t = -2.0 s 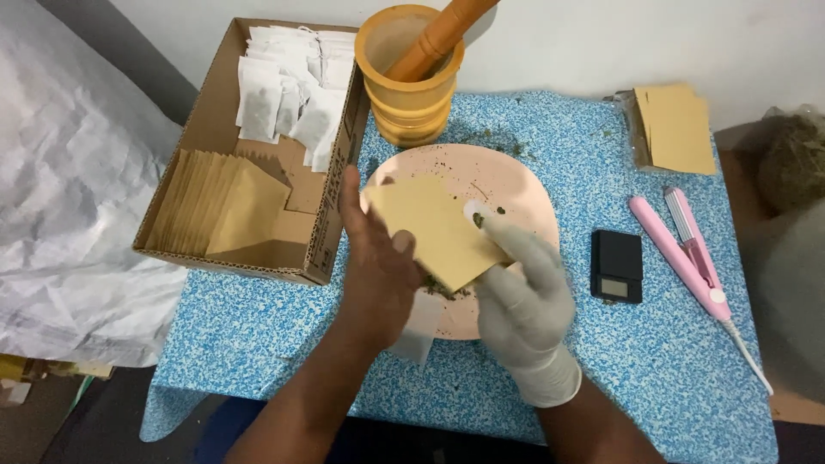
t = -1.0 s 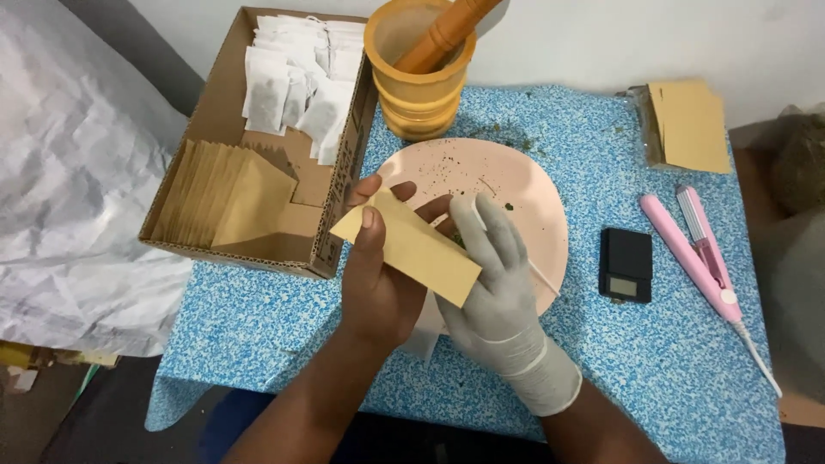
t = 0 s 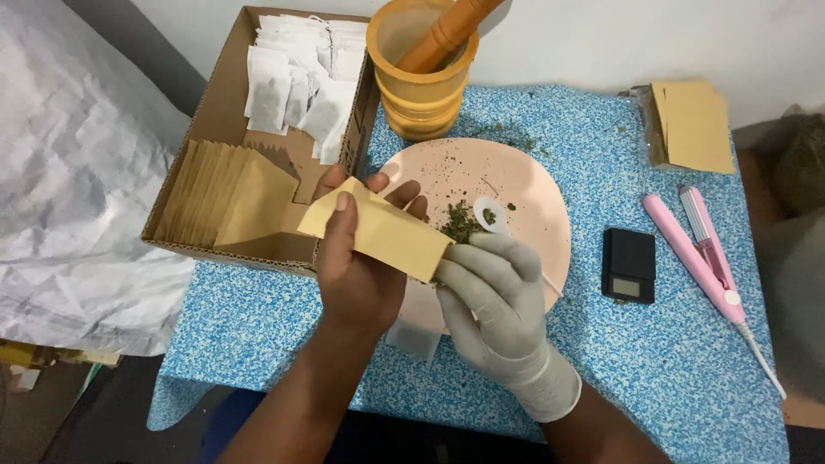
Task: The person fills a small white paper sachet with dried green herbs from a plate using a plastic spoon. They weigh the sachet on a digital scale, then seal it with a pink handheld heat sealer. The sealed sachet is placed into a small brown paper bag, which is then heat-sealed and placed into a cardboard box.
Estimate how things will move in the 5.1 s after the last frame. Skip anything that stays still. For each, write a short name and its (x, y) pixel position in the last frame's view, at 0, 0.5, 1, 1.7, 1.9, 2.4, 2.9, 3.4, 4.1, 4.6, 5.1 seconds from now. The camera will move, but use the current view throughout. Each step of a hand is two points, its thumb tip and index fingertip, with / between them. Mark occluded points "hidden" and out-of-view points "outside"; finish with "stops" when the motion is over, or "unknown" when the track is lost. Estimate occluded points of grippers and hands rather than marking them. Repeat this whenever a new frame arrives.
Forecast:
small brown paper bag: (378, 229) (413, 248) (421, 265) (396, 265) (399, 269) (398, 270) (439, 262) (461, 271) (467, 274) stops
white paper herb sachet: (415, 331) (415, 331) (415, 331) (415, 331) (415, 331) (420, 341) (548, 291) (541, 285) (535, 277) (518, 282) (520, 284)
left hand: (342, 201)/(343, 171) (404, 221)/(395, 179) (422, 334)/(414, 200) (401, 290)/(412, 226) (408, 294)/(420, 227) (410, 300)/(421, 232) (444, 285)/(448, 218) (462, 282)/(472, 227) (467, 297)/(476, 228) stops
right hand: (444, 278)/(441, 263) (437, 283)/(430, 261) (481, 290)/(448, 285) (506, 282)/(496, 253) (438, 309)/(442, 291) (422, 303)/(438, 308) (592, 277)/(593, 262) (581, 264)/(579, 260) (573, 265)/(570, 255) (537, 280)/(543, 266) (521, 295)/(558, 245)

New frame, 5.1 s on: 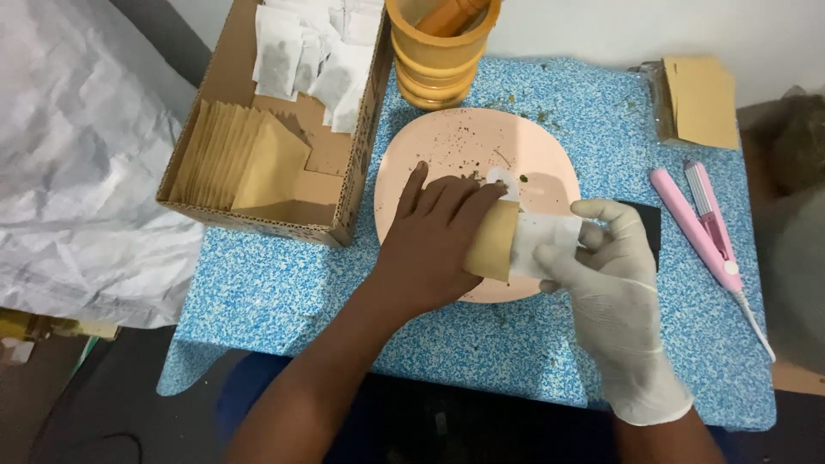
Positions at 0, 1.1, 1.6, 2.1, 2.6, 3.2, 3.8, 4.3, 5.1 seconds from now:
small brown paper bag: (486, 238) (491, 247) (492, 277) (496, 304) (499, 291) (500, 290) (508, 276) (501, 284) (502, 287)
white paper herb sachet: (540, 246) (531, 254) (527, 294) hidden hidden hidden hidden hidden hidden
left hand: (489, 259)/(498, 192) (487, 279)/(504, 204) (503, 323)/(529, 247) (495, 338)/(551, 282) (481, 309)/(533, 256) (476, 298)/(538, 256) (492, 290)/(520, 244) (498, 311)/(541, 247) (495, 307)/(541, 251)
right hand: (541, 257)/(578, 209) (559, 254)/(560, 220) (543, 265)/(522, 270) (528, 289)/(527, 299) (520, 296)/(549, 310) (532, 283)/(521, 273) (545, 273)/(522, 244) (520, 301)/(533, 301) (523, 319)/(528, 306)

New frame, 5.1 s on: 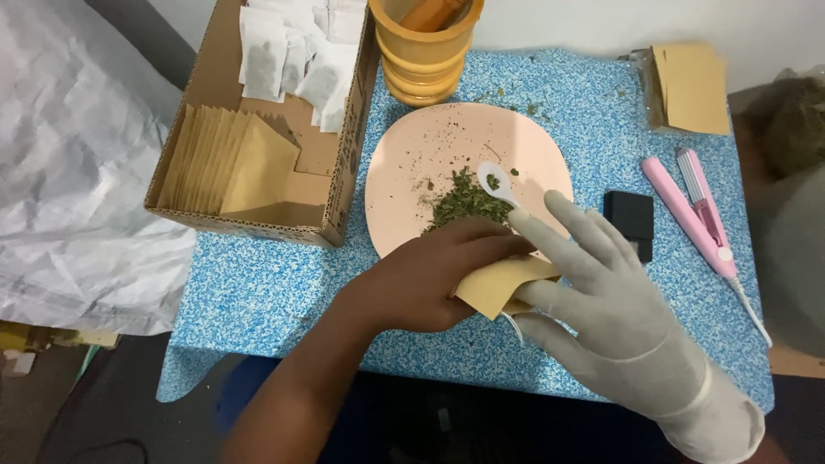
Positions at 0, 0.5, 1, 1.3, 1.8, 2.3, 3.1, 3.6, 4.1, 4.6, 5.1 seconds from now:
small brown paper bag: (494, 282) (497, 282) (497, 271) (496, 274) (495, 286) (487, 280) (492, 288) (499, 299) (495, 283) (494, 288) (495, 292)
left hand: (487, 303)/(532, 244) (487, 306)/(537, 246) (484, 295)/(527, 230) (480, 299)/(525, 231) (490, 308)/(530, 256) (497, 314)/(538, 249) (500, 322)/(544, 258) (493, 320)/(543, 269) (481, 307)/(532, 251) (492, 309)/(535, 257) (478, 302)/(527, 259)
right hand: (516, 314)/(520, 301) (521, 317)/(527, 301) (509, 330)/(539, 303) (531, 292)/(551, 285) (527, 283)/(519, 239) (557, 298)/(522, 271) (543, 309)/(526, 299) (527, 390)/(563, 371) (530, 376)/(592, 366) (508, 375)/(565, 365) (503, 366)/(541, 360)

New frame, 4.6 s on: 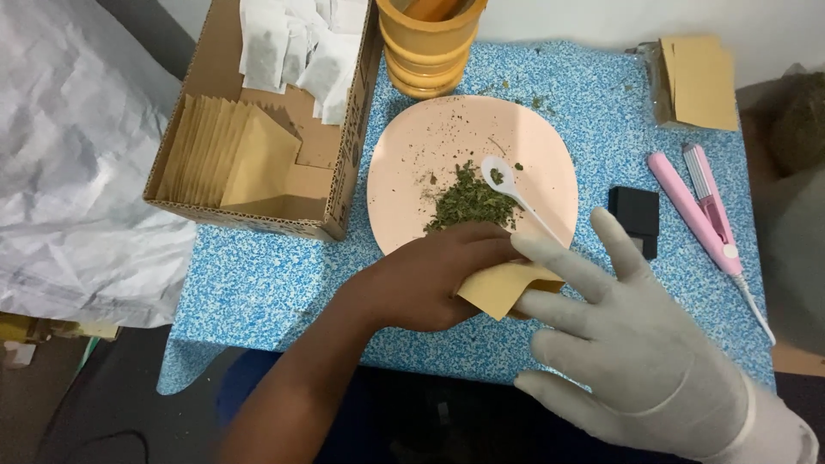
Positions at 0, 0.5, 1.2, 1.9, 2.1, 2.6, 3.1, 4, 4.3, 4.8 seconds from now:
small brown paper bag: (498, 285) (498, 289) (501, 286) (505, 262) (515, 246) (512, 251) (504, 249) (516, 254) (515, 256) (528, 271)
pink handheld heat sealer: (700, 209) (700, 209) (700, 209) (700, 209) (700, 209) (700, 209) (700, 209) (716, 197) (632, 256) (582, 266)
left hand: (496, 305)/(540, 254) (481, 299)/(531, 255) (477, 294)/(535, 247) (451, 276)/(533, 219) (505, 249)/(517, 187) (507, 266)/(508, 196) (496, 241)/(491, 222) (506, 247)/(509, 230) (504, 250)/(505, 234) (519, 263)/(520, 251)
right hand: (512, 372)/(570, 363) (508, 363)/(546, 357) (524, 362)/(548, 352) (568, 280)/(574, 243) (539, 287)/(554, 224) (555, 257)/(568, 209) (639, 221)/(625, 205) (718, 233)/(741, 181) (627, 286)/(638, 220) (586, 290)/(591, 239)

